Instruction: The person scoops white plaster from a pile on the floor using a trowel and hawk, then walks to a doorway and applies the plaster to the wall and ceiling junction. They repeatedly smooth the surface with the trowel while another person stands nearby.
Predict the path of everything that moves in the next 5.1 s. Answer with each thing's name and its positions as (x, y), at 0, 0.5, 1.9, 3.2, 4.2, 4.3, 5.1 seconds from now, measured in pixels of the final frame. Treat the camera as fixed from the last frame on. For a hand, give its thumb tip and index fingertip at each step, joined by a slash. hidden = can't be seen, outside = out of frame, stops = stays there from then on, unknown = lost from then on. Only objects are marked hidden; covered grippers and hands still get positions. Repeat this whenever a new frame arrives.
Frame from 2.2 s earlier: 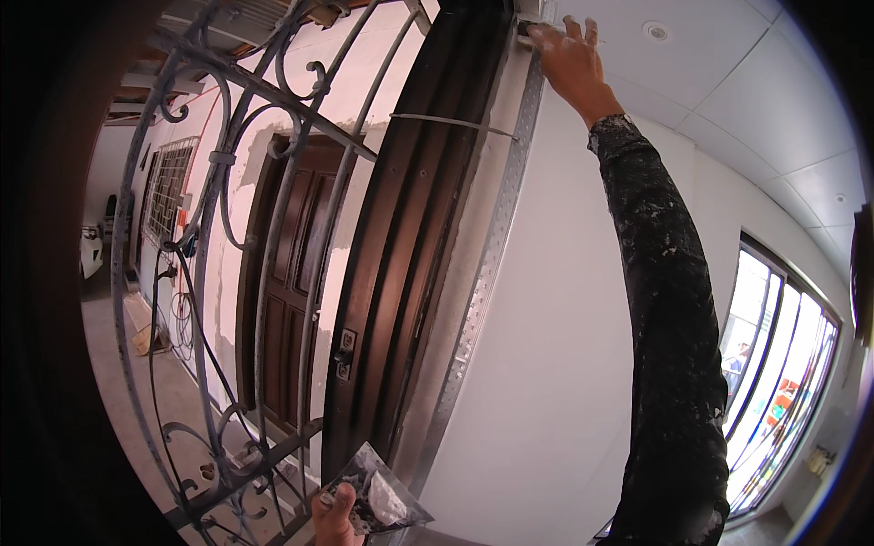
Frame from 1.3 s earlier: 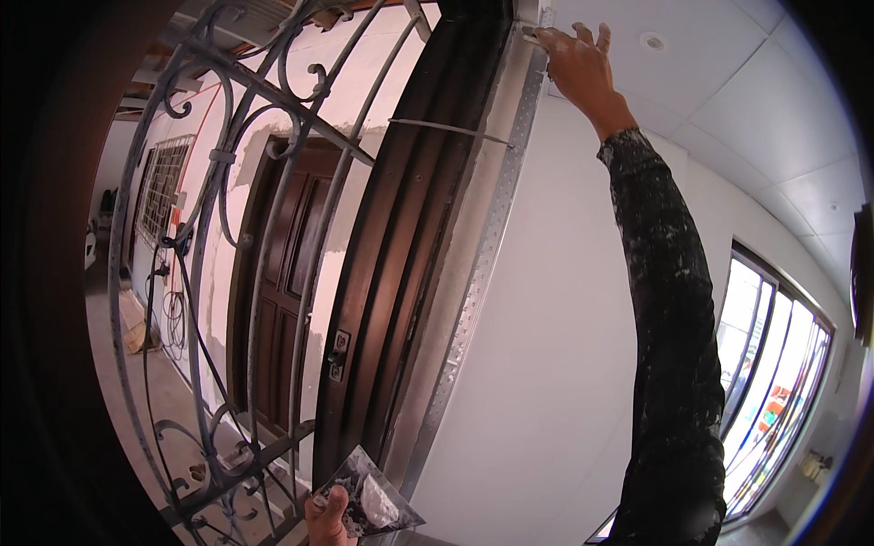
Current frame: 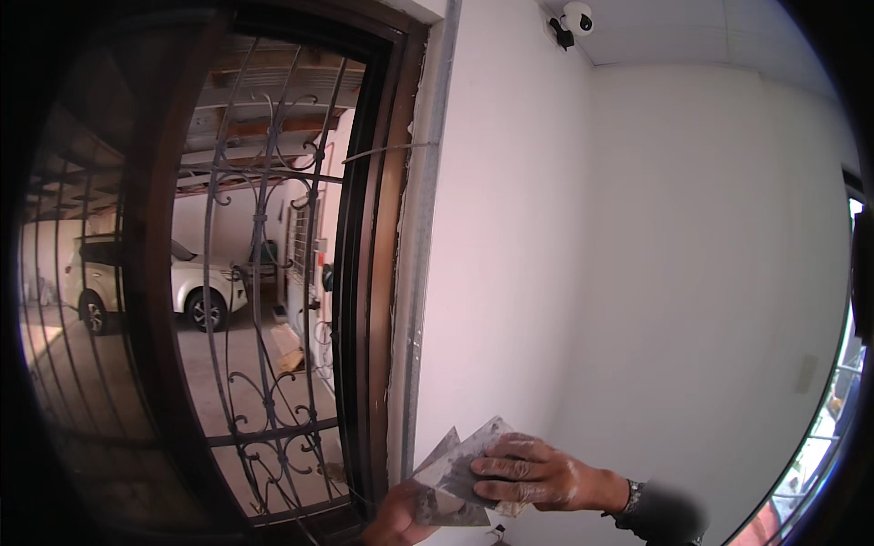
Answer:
wide steel scraper with plaster lump: (440, 494) (394, 486) (366, 405) (318, 428) (320, 435) stops
dark steel putty knife: (471, 464) (521, 470) (434, 432) (468, 65) (481, 66) (480, 66) (470, 64)
left hand: (423, 471)/(451, 467) (375, 472)/(393, 461) (355, 421)/(352, 397) (287, 427)/(296, 417) (298, 439)/(298, 424) (299, 438)/(299, 424) (289, 431)/(300, 426)
right hand: (511, 498)/(476, 487) (556, 474)/(529, 462) (449, 450)/(453, 432) (465, 47)/(474, 49) (475, 44)/(489, 47) (474, 46)/(488, 48) (466, 44)/(487, 52)

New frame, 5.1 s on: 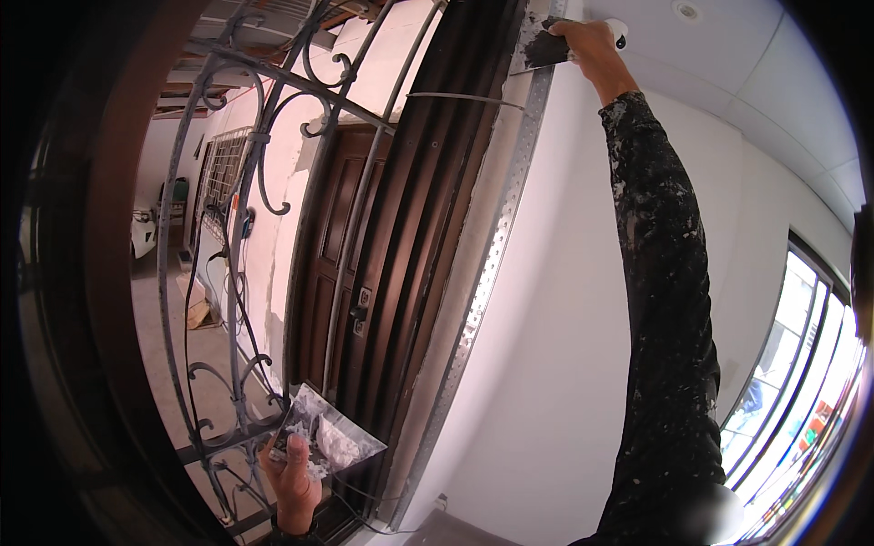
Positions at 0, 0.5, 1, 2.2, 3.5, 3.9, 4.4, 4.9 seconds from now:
dark steel putty knife: (542, 44) (559, 43) (545, 42) (546, 37) (555, 23) (571, 31) (559, 24) (626, 48)
left hand: (287, 438)/(293, 427) (296, 443)/(286, 426) (287, 441)/(282, 422) (288, 443)/(284, 429) (308, 437)/(292, 408) (317, 440)/(300, 412) (300, 429)/(304, 414) (302, 430)/(304, 416)
right hand: (552, 25)/(563, 41) (568, 22)/(573, 32) (554, 20)/(563, 33) (553, 17)/(562, 27) (560, 5)/(566, 11) (578, 10)/(585, 19) (564, 5)/(573, 15) (654, 43)/(650, 37)

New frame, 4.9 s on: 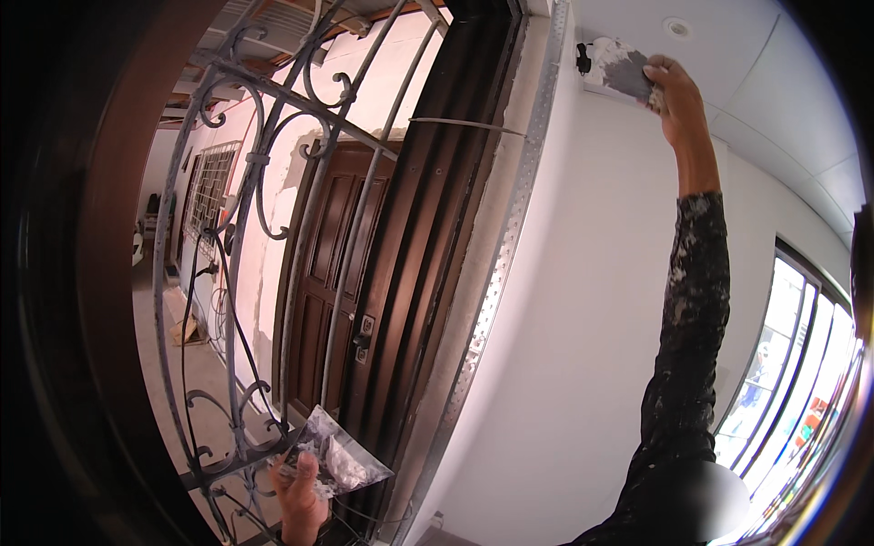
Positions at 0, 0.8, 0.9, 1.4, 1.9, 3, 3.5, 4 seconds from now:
wide steel scraper with plaster lump: (335, 456) (352, 471) (351, 472) (355, 476) (352, 474) stops
dark steel putty knife: (621, 71) (646, 59) (659, 60) (577, 38) (547, 32) (555, 28) (550, 31) (544, 42)
left hand: (306, 457)/(306, 442) (333, 473)/(330, 455) (339, 479)/(332, 455) (344, 486)/(338, 455) (340, 483)/(335, 462) (339, 486)/(329, 458) (317, 460)/(318, 496) (322, 468)/(326, 452)
right hand: (649, 66)/(644, 59) (661, 82)/(666, 80) (667, 81)/(653, 93) (602, 52)/(588, 37) (570, 41)/(554, 29) (581, 36)/(562, 25) (572, 44)/(552, 28) (566, 53)/(545, 38)

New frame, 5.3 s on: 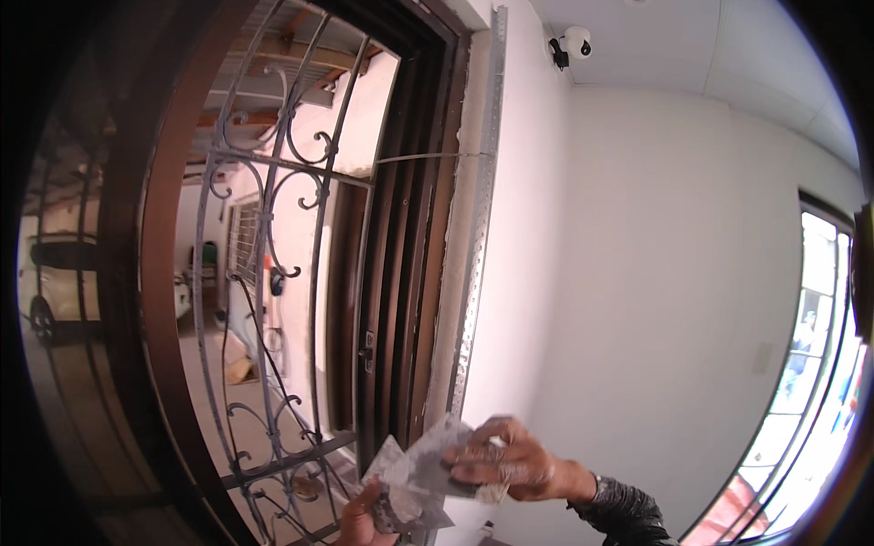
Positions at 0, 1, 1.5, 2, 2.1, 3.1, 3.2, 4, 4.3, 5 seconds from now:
wide steel scraper with plaster lump: (400, 500) (478, 507) (456, 507) (472, 491) (473, 492) (467, 495) (469, 495) (473, 505) (470, 490) (540, 490)
dark steel putty knife: (437, 460) (534, 520) (595, 356) (508, 34) (491, 30) (489, 59) (487, 63) (564, 362) (529, 442) (557, 535)
left hand: (371, 484)/(392, 473) (497, 526)/(483, 511) (439, 491)/(452, 481) (453, 472)/(471, 472) (455, 472)/(474, 473) (448, 480)/(465, 482) (448, 480)/(465, 482) (445, 490)/(458, 493) (458, 493)/(464, 479) (526, 475)/(535, 471)
right hand: (484, 473)/(455, 468) (557, 521)/(553, 521) (613, 366)/(615, 352) (534, 41)/(519, 30) (522, 38)/(508, 27) (509, 57)/(488, 50) (509, 61)/(488, 55) (588, 376)/(590, 363) (549, 460)/(543, 450) (577, 529)/(569, 526)

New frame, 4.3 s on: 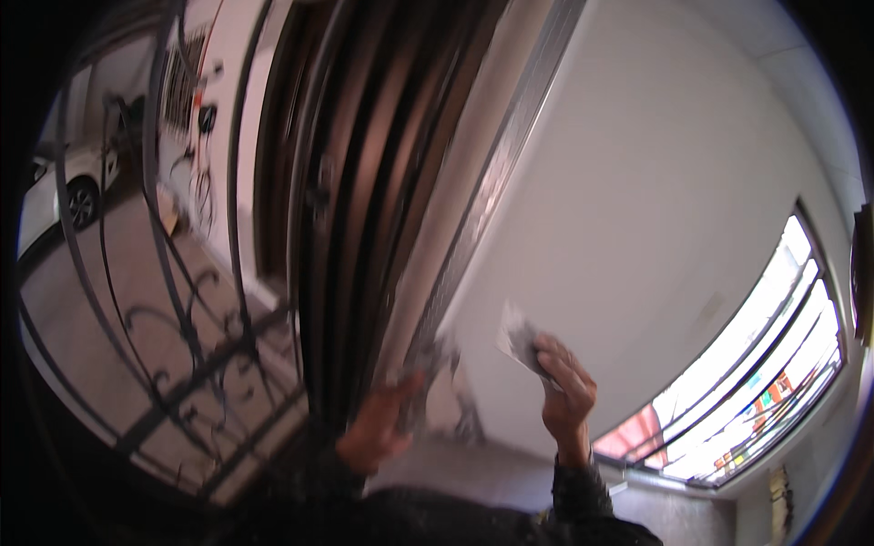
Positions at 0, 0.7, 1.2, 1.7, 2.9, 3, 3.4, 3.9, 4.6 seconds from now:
wide steel scraper with plaster lump: (437, 389) (517, 394) (506, 411) (508, 419) (384, 526) (385, 530) outside outside outside
dark steel putty knife: (522, 340) (502, 425) (491, 379) (506, 383) (480, 445) (478, 448) (509, 428) (470, 419) (463, 432)
left hand: (424, 394)/(429, 372) (506, 377)/(510, 368) (495, 409)/(486, 387) (497, 423)/(489, 393) outside/(332, 517) outside/(342, 526) outside outside outside
right hand: (543, 367)/(540, 356) (522, 422)/(514, 416) (505, 386)/(505, 396) (514, 399)/(499, 398) (501, 440)/(483, 430) (500, 444)/(485, 435) (535, 430)/(522, 413) (504, 422)/(489, 391) (506, 426)/(495, 392)

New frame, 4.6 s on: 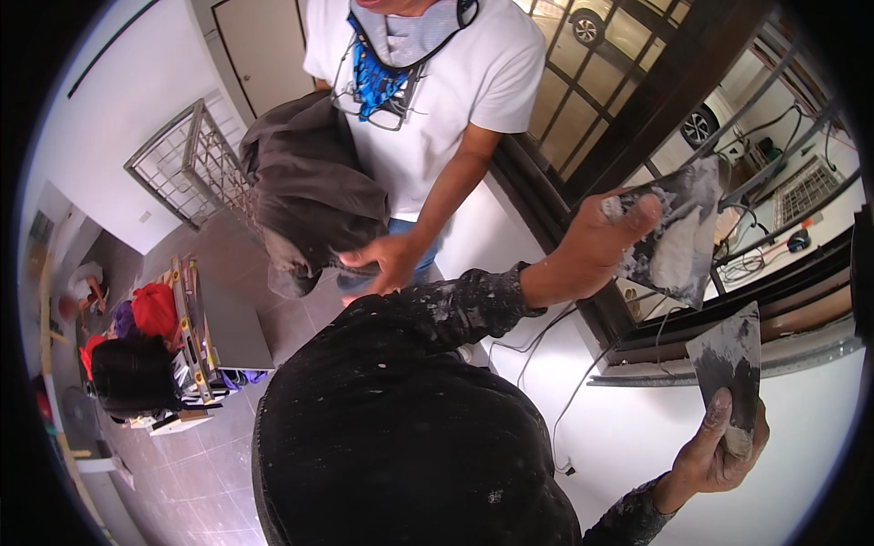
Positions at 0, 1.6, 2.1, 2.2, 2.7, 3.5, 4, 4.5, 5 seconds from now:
wide steel scraper with plaster lump: (669, 232) (652, 229) (670, 224) (672, 227) (664, 216) (684, 244) (688, 293) (701, 287) (685, 274)
dark steel putty knife: (729, 358) (739, 341) (744, 347) (743, 351) (725, 378) (730, 334) (755, 397) hidden hidden
left hand: (651, 196)/(672, 209) (633, 201)/(661, 196) (643, 194)/(672, 191) (643, 193)/(673, 196) (622, 191)/(654, 173) (625, 228)/(648, 175) (652, 289)/(675, 250) (677, 271)/(683, 250) (671, 245)/(673, 239)
right hand: (723, 399)/(744, 393) (737, 377)/(754, 362) (741, 386)/(750, 377) (740, 391)/(749, 382) (709, 388)/(738, 376) (722, 390)/(740, 392) (735, 437)/(754, 439) unknown

